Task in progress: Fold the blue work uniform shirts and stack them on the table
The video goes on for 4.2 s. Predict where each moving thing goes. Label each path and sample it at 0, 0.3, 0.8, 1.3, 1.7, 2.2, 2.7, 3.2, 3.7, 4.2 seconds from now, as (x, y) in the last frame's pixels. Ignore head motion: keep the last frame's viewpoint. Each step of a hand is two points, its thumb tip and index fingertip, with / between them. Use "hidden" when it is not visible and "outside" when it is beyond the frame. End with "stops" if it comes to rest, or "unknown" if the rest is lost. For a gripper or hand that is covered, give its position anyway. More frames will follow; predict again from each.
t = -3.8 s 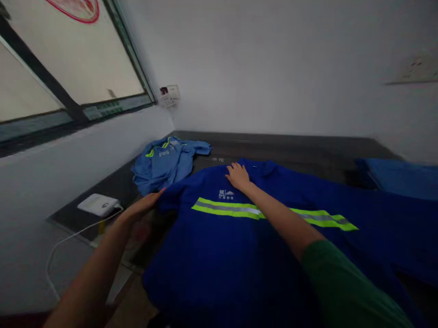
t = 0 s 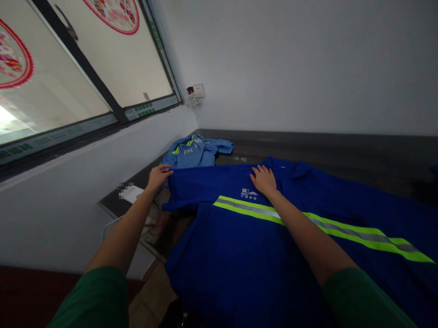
dark blue work shirt with reflective stripe: (284, 244) (284, 244) (285, 245) (285, 245) (281, 246) (281, 245) (277, 231) (274, 221) (272, 222) (270, 223)
left hand: (174, 173)/(172, 168) (173, 175)/(174, 172) (173, 173)/(172, 173) (168, 180)/(166, 180) (167, 203)/(168, 204) (168, 206)/(165, 212) (172, 188)/(168, 187) (178, 179)/(176, 178) (177, 159)/(178, 160) (184, 160)/(180, 154)

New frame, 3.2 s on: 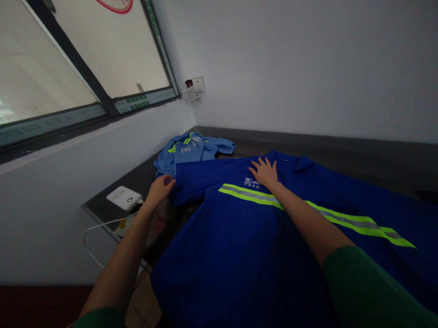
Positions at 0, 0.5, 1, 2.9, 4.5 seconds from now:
dark blue work shirt with reflective stripe: (282, 232) (279, 233) (277, 234) (274, 246) (280, 263)
left hand: (176, 183)/(173, 181) (175, 160)/(176, 161) (183, 162)/(178, 154) outside/(153, 289) outside/(152, 323)
right hand: (250, 168)/(252, 161) (245, 172)/(248, 165) (246, 171)/(248, 164) outside unknown

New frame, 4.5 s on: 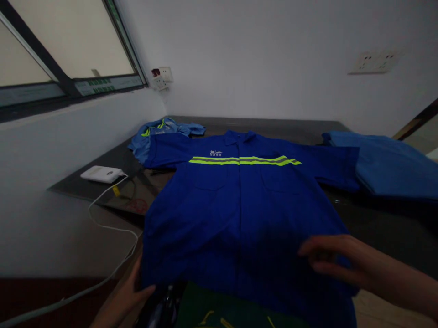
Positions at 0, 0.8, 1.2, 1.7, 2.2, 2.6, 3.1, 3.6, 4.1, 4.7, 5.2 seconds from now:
dark blue work shirt with reflective stripe: (240, 199) (236, 191) (236, 191) (235, 189) (236, 193) (235, 194) (233, 192) (237, 189) (237, 189) (240, 188) (241, 188)
left hand: (154, 271)/(149, 248) (121, 260)/(137, 260) (145, 247)/(150, 238) (181, 166)/(179, 173) (179, 161)/(179, 166) (178, 162)/(176, 162) (190, 165)/(191, 159) (198, 163)/(197, 156) (189, 157)/(191, 155) (163, 174)/(163, 174) (159, 157)/(158, 157)
right hand: (314, 268)/(302, 257) (182, 158)/(181, 155) (185, 161)/(181, 160) (229, 168)/(225, 163) (316, 184)/(318, 188) (307, 184)/(305, 185) (288, 172)/(288, 165) (282, 174)/(284, 164) (283, 168)/(282, 159) (163, 236)/(163, 238) (148, 246)/(153, 248)

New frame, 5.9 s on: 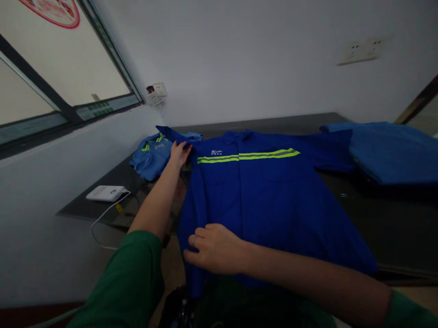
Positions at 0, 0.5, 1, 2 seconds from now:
dark blue work shirt with reflective stripe: (243, 194) (260, 194) (267, 195) (261, 195)
left hand: (186, 143)/(180, 139) (236, 129)/(228, 121) (249, 140)/(244, 132) (226, 192)/(227, 181)
right hand: (190, 256)/(189, 256) (227, 275)/(217, 266) (244, 276)/(234, 269) (252, 292)/(242, 290)

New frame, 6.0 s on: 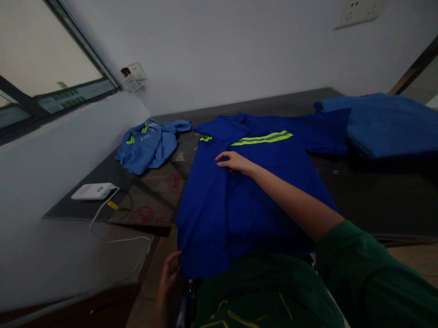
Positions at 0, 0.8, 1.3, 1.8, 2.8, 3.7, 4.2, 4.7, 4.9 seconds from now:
dark blue work shirt with reflective stripe: (250, 182) (249, 181) (252, 179) (246, 179) (238, 170) (240, 176) stops
left hand: (182, 261)/(180, 250) (194, 253)/(196, 249) (191, 165)/(191, 158) (184, 138)/(188, 127) (206, 123)/(207, 125) (212, 126)/(212, 127) (213, 130)/(211, 126) (217, 129)/(215, 124) (213, 126)/(211, 123)
right hand: (218, 165)/(214, 162) (231, 269)/(215, 265) (277, 289)/(267, 306) (244, 138)/(238, 139) (248, 121)/(244, 122) (252, 148)/(249, 136) (243, 150)/(240, 144) (245, 150)/(241, 151) (246, 153)/(243, 153)

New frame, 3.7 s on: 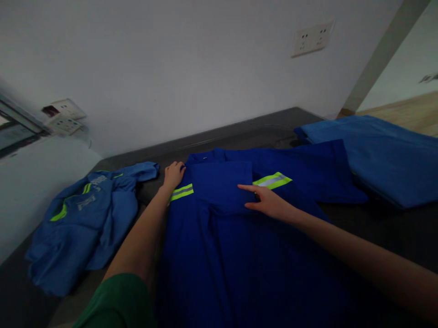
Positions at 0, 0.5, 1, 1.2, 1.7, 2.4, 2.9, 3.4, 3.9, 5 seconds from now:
dark blue work shirt with reflective stripe: (236, 237) (237, 238) (238, 241) (240, 237) (240, 239) (246, 248) stops
left hand: (185, 168)/(186, 167) (188, 171)/(185, 166) (193, 171)/(189, 163) (186, 167)/(183, 162) (178, 167)/(176, 166) (196, 211)/(199, 201) (209, 220)/(208, 204) (209, 208)/(213, 204) (204, 205)/(210, 201) (210, 205)/(212, 210)
right hand: (246, 206)/(236, 186) (235, 212)/(228, 202) (237, 212)/(232, 211) (239, 212)/(234, 212) (237, 213)/(233, 212) (212, 212)/(206, 205) (216, 212)/(211, 205) (225, 218)/(220, 209) (208, 208)/(204, 204) (219, 218)/(220, 214)

